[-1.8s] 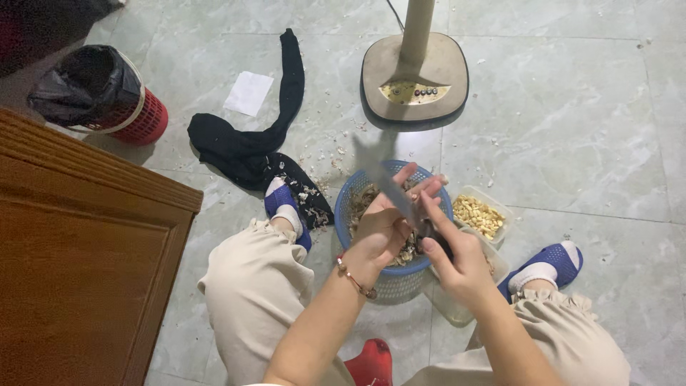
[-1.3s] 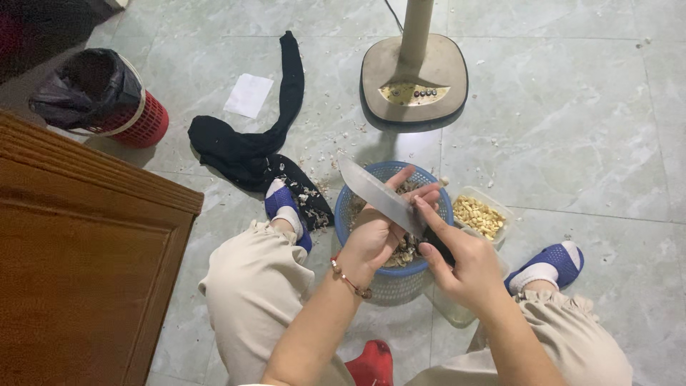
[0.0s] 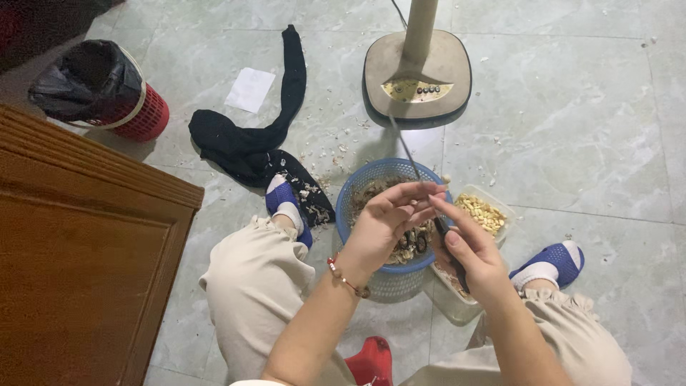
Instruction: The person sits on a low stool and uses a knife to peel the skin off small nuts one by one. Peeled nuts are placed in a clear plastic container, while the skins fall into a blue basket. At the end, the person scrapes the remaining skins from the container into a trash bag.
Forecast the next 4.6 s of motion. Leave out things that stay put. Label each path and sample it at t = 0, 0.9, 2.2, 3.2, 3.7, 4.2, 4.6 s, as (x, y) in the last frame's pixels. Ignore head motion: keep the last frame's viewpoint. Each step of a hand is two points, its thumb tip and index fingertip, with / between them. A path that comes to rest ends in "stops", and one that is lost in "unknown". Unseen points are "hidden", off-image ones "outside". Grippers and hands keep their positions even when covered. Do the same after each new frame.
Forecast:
large black-handled knife: (428, 200) (437, 196) (411, 208) (446, 191) (430, 188) (446, 190) (441, 199)
small pale nut: (422, 203) (414, 190) (419, 196) (426, 198) stops
left hand: (415, 205)/(433, 187) (406, 185)/(419, 181) (418, 213)/(421, 197) (424, 189)/(425, 195) (423, 197)/(428, 200) (420, 200)/(432, 196) (418, 188)/(429, 197)
right hand: (448, 235)/(434, 202) (457, 234)/(436, 200) (430, 247)/(431, 204) (462, 231)/(434, 210) (442, 236)/(446, 199) (459, 234)/(437, 205) (448, 235)/(443, 196)

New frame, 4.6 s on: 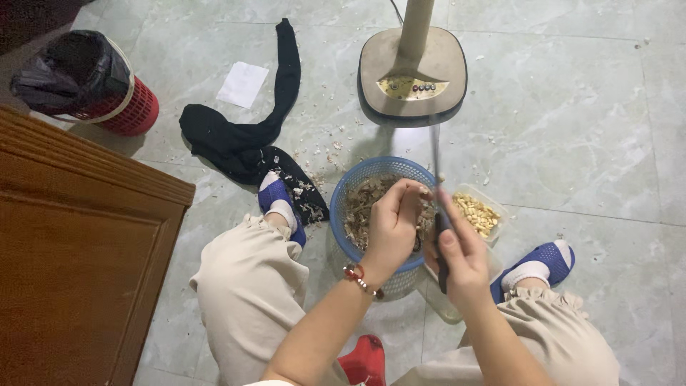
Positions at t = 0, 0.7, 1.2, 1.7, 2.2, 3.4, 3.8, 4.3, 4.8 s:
large black-handled knife: (439, 198) (439, 194) (419, 192) (449, 200) (458, 200) (456, 194) (509, 191) (535, 177) (430, 206)
small pale nut: (429, 195) (425, 193) (427, 198) (429, 202) (435, 205) (416, 181) hidden hidden hidden
left hand: (417, 188)/(427, 196) (409, 203)/(423, 190) (421, 197)/(427, 191) (426, 203)/(425, 202) (432, 201)/(432, 199) (412, 183)/(418, 184) (464, 195)/(461, 195) (443, 176)/(467, 183) (412, 162)/(459, 150)
right hand: (446, 235)/(441, 195) (455, 234)/(435, 205) (431, 241)/(441, 204) (471, 237)/(434, 231) (480, 241)/(438, 239) (468, 202)/(456, 182) (523, 202)/(493, 185) (549, 198)/(515, 175) (449, 247)/(460, 199)

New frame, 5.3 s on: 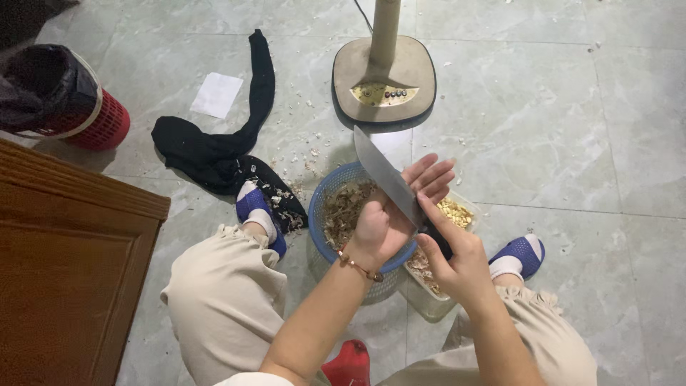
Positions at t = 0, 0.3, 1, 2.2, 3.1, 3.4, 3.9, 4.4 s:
large black-handled knife: (403, 197) (416, 189) (434, 189) (397, 206) (398, 206) (397, 207) (403, 196) (412, 186)
small pale nut: (418, 190) (420, 190) (427, 203) (410, 198) (409, 197) (410, 200) hidden hidden
left hand: (392, 169)/(434, 156) (402, 183)/(426, 163) (403, 183)/(420, 162) (409, 194)/(407, 199) (410, 195)/(406, 204) (411, 193)/(408, 205) (400, 193)/(407, 203) (409, 193)/(416, 196)
right hand: (418, 239)/(424, 200) (428, 234)/(432, 195) (427, 224)/(420, 208) (421, 243)/(426, 197) (420, 245)/(421, 204) (417, 244)/(421, 203) (422, 237)/(417, 203) (425, 231)/(427, 197)

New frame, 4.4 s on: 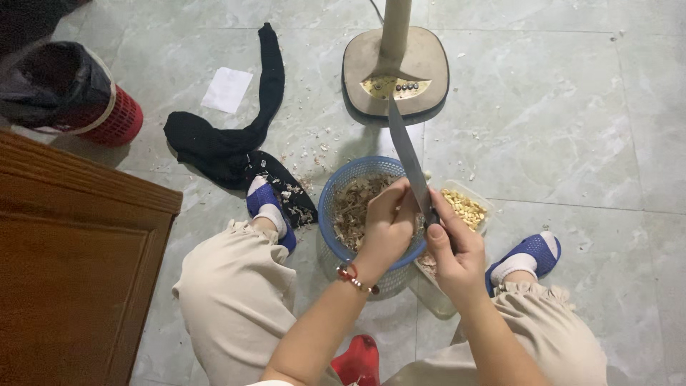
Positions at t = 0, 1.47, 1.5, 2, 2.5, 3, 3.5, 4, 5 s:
large black-handled knife: (419, 184) (426, 206) (421, 197) (420, 185) (425, 188) (440, 192) (415, 205) (420, 200) (422, 200)
left hand: (416, 191)/(423, 195) (418, 199)/(422, 205) (418, 199)/(421, 204) (416, 209)/(415, 204) (415, 198)/(413, 193) (417, 199)/(418, 195) (408, 201)/(409, 192) (393, 209)/(412, 191) (393, 207)/(407, 196)
right hand: (432, 229)/(434, 195) (444, 228)/(428, 200) (443, 229)/(428, 201) (432, 226)/(429, 197) (444, 228)/(428, 193) (462, 230)/(428, 212) (435, 235)/(420, 199) (444, 234)/(423, 201) (446, 229)/(419, 201)

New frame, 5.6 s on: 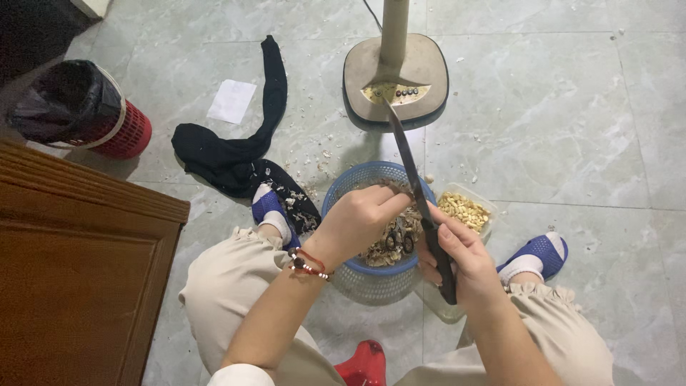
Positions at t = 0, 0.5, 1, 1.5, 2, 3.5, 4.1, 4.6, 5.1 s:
large black-handled knife: (420, 198) (427, 194) (442, 183) (425, 186) (409, 193) (429, 186) (421, 193) (413, 194) (409, 184)
small pale nut: (412, 197) (425, 188) (401, 172) (409, 179) (409, 188) (412, 182) (415, 187) (412, 190) (408, 195)
left hand: (389, 214)/(407, 199) (417, 195)/(423, 184) (393, 176)/(405, 173) (405, 181)/(411, 180) (394, 203)/(408, 185) (404, 191)/(411, 179) (404, 191)/(408, 184) (400, 196)/(404, 187) (404, 203)/(404, 196)
right hand: (446, 228)/(422, 204) (440, 223)/(432, 191) (454, 209)/(434, 184) (440, 216)/(419, 189) (425, 228)/(417, 190) (451, 220)/(418, 198) (436, 222)/(422, 194) (430, 229)/(416, 194) (419, 226)/(425, 191)

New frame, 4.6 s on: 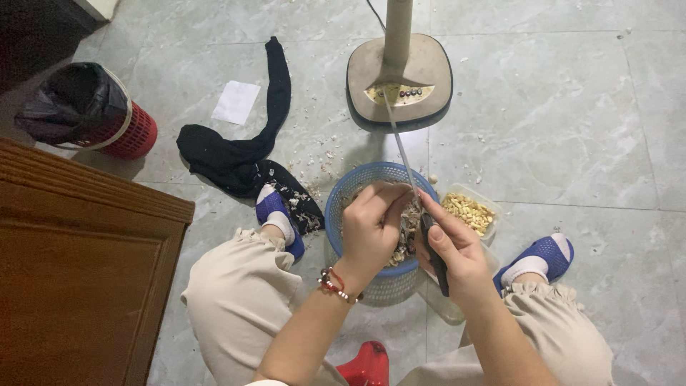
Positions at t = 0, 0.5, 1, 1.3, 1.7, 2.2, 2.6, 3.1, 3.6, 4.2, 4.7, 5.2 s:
large black-handled knife: (416, 196) (412, 186) (403, 193) (398, 199) (411, 212) (419, 219) (431, 198) (433, 188) (425, 191) (523, 203) (562, 188) (501, 188)
small pale nut: (415, 192) (411, 197) (408, 202) (406, 205) (407, 211) (409, 207) (408, 205) (377, 196) (368, 201) hidden hidden hidden
left hand: (403, 197)/(407, 189) (407, 205)/(407, 198) (398, 198)/(407, 197) (396, 205)/(406, 202) (401, 206)/(401, 220) (405, 204)/(406, 216) (403, 204)/(406, 211) (370, 195)/(378, 203) (364, 200)/(368, 207) (444, 225)/(439, 225) (405, 239)/(407, 235) (364, 252)/(353, 259)
right hand: (433, 231)/(419, 196) (422, 228)/(428, 193) (429, 237)/(427, 192) (427, 247)/(418, 206) (440, 250)/(416, 211) (438, 245)/(415, 209) (457, 227)/(421, 218) (451, 196)/(420, 194) (439, 190)/(423, 198) (536, 205)/(504, 194) (576, 201)/(538, 183) (512, 190)/(483, 185)

